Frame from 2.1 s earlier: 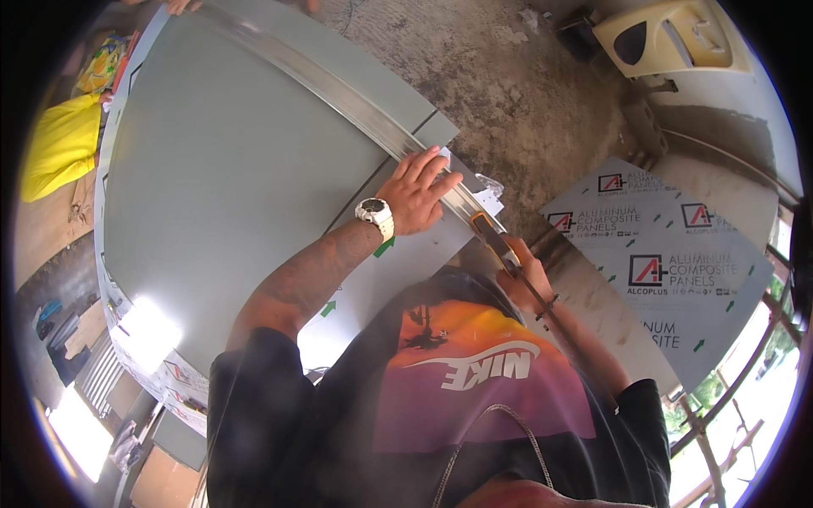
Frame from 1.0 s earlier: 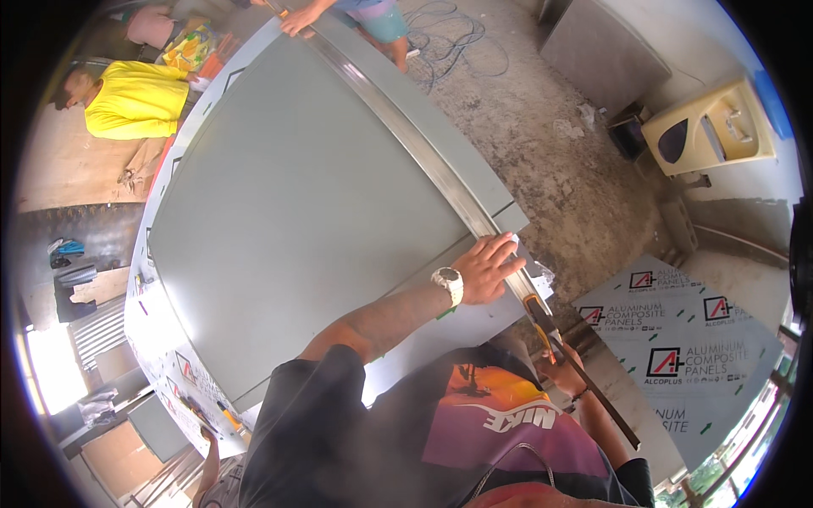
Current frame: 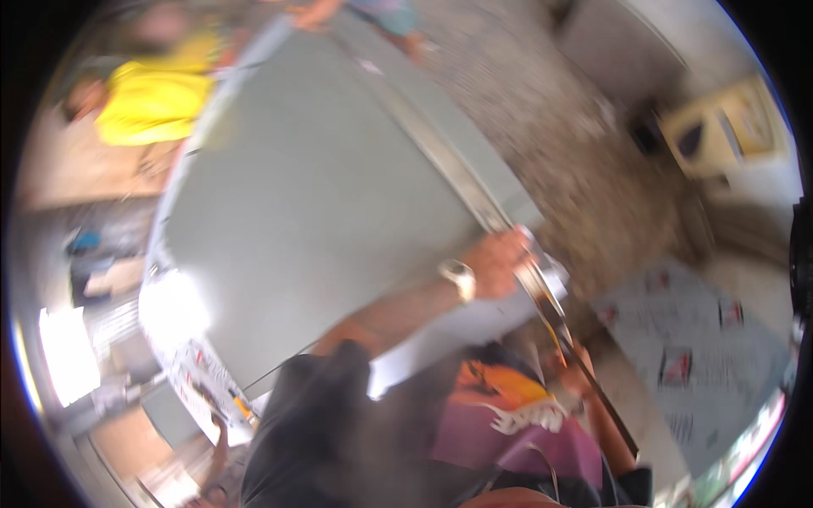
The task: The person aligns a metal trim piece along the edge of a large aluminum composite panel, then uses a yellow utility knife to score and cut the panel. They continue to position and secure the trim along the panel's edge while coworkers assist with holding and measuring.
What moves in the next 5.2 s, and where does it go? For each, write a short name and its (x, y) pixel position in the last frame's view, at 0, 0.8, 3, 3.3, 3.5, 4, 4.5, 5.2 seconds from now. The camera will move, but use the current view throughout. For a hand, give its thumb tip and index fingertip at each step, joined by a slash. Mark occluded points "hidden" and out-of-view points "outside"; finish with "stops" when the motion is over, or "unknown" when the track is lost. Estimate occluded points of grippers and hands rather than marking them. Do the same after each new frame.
yellow and black bar clamp: (560, 334) (558, 327) (555, 321) (555, 323) (559, 320) (560, 320) (557, 327) (547, 347)
left hand: (513, 279)/(532, 258) (517, 271)/(537, 255) (515, 295)/(531, 261) (516, 295)/(534, 266) (524, 288)/(540, 255) (522, 291)/(541, 258) (523, 295)/(539, 264) (501, 284)/(513, 261)
right hand: (551, 362)/(555, 355) (554, 356)/(562, 345) (550, 328)/(560, 326) (561, 328)/(565, 325) (564, 324)/(567, 320) (567, 325)/(572, 325) (567, 332)/(572, 336) (585, 344)/(598, 332)

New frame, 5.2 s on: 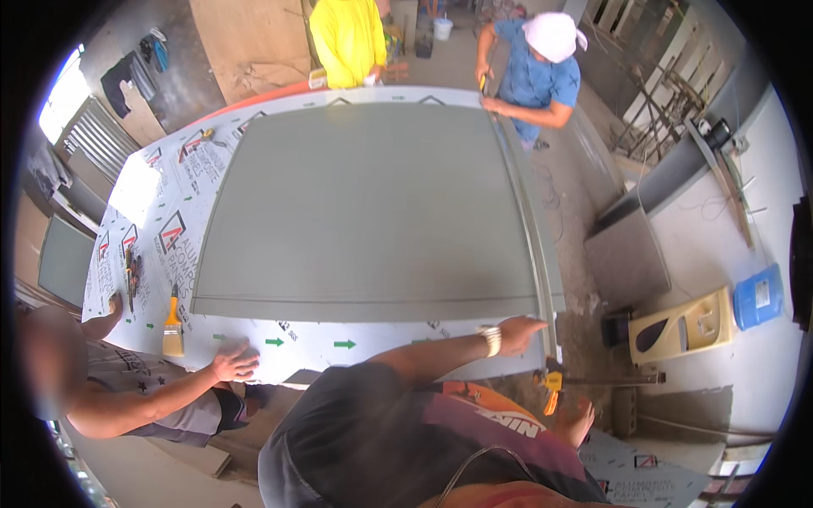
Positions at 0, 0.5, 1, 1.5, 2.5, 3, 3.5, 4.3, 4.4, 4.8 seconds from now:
left hand: (524, 339)/(542, 324) (380, 315)/(383, 305) (360, 238)/(356, 228) (359, 235)/(350, 223) (362, 235)/(351, 220) (362, 234)/(349, 221) (364, 235)/(350, 222) (358, 178)/(340, 168) (361, 179)/(341, 173) (365, 175)/(344, 170)
right hand: (563, 406)/(575, 398) (463, 363)/(465, 351) (497, 229)/(504, 223) (515, 182)/(519, 179) (508, 165)/(511, 164) (500, 167)/(508, 164) (502, 169)/(506, 166) stops

